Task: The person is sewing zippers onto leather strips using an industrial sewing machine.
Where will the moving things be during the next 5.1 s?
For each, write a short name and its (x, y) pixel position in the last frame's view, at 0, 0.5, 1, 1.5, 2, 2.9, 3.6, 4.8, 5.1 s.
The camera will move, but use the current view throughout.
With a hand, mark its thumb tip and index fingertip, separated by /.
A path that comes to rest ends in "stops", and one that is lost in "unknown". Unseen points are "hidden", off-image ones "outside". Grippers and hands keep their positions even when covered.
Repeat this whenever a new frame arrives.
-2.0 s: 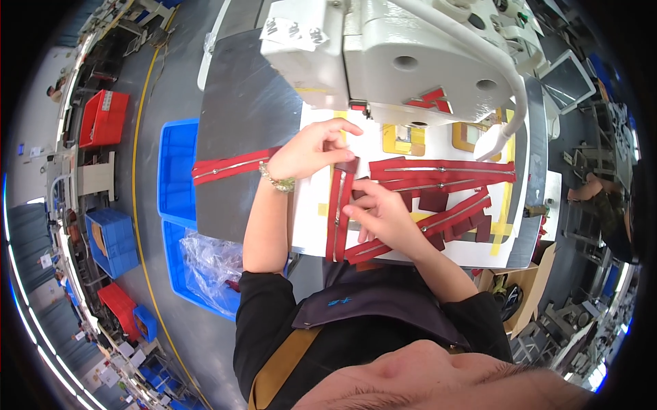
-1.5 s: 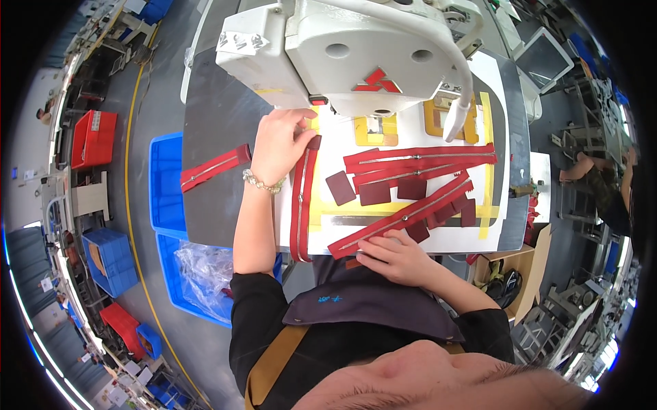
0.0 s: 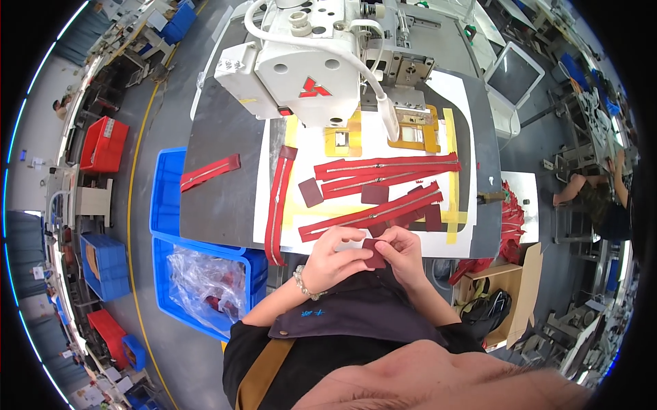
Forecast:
red zipper with leather end tab: (278, 203) (278, 203) (278, 203) (278, 203) (278, 203) (278, 203) (278, 203) (278, 203) (266, 194)
maroon leather patch: (375, 253) (383, 218) (375, 214) (373, 218) (372, 215) (374, 215) (366, 212) (357, 228) (359, 166)
left hand: (366, 263)/(370, 255) (379, 225)/(374, 221) (371, 219)/(365, 217) (368, 217)/(360, 217) (365, 218)/(357, 227) (371, 217)/(359, 230) (365, 227)/(357, 234) (345, 227)/(341, 230) (259, 218)/(260, 210)
right hand: (375, 245)/(376, 244) (386, 230)/(383, 215) (378, 220)/(374, 211) (378, 221)/(375, 219) (376, 220)/(372, 220) (378, 220)/(375, 223) (368, 217)/(369, 224) (360, 232)/(371, 236) (361, 166)/(373, 176)

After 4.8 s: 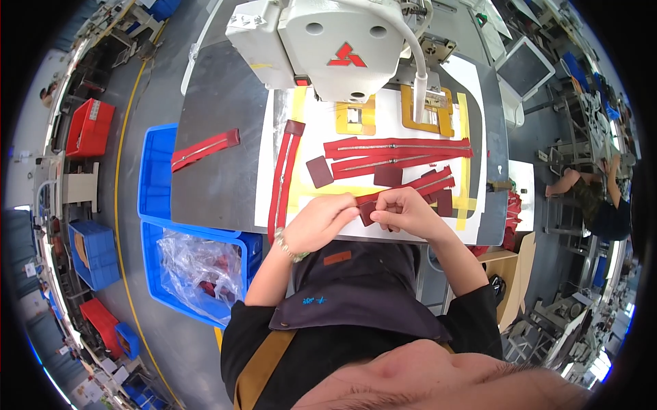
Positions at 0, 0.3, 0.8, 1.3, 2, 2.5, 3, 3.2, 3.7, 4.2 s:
red zipper with leather end tab: (282, 179) (266, 174) (226, 149) stops
maroon leather patch: (368, 212) (369, 146) (356, 114) stops
plain red zipper: (378, 197) (378, 197) (378, 197) (378, 197) (378, 197) (378, 197) (378, 197) (378, 197) (380, 199) (399, 176)
left hand: (354, 210)/(350, 214) (257, 200)/(259, 192) (272, 157)/(273, 151) (349, 145)/(352, 118) (342, 144)/(351, 124) (327, 131)/(332, 122) (332, 140)/(336, 131) (339, 156)/(339, 149) (336, 215)/(335, 208) (359, 187)/(368, 178)
right hand: (371, 217)/(381, 221) (371, 146)/(383, 157) (357, 112)/(365, 125) (358, 117)/(364, 125) (382, 132)/(381, 124) (381, 139)/(364, 126) (373, 143)/(362, 123) (390, 148)/(381, 129) (421, 203)/(420, 184) (441, 184)/(433, 162)

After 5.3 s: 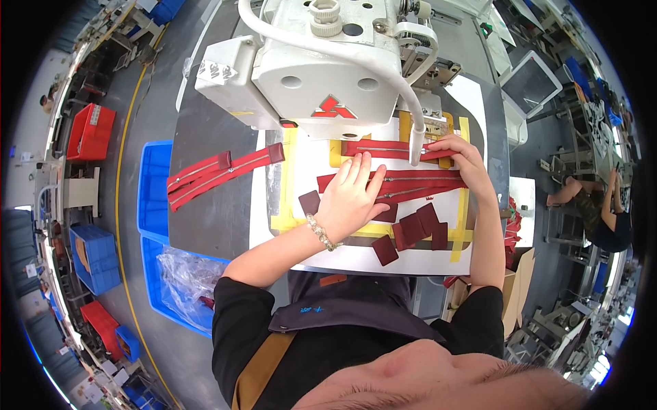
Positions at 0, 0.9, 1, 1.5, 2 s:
left hand: (384, 208)/(382, 167) (385, 205)/(376, 161) (385, 204)/(376, 161) (366, 214)/(372, 202) (362, 221)/(369, 214)
right hand: (454, 159)/(434, 151) (477, 162)/(461, 156) (479, 168)/(466, 160) (405, 147)/(397, 135) (398, 148)/(381, 144)

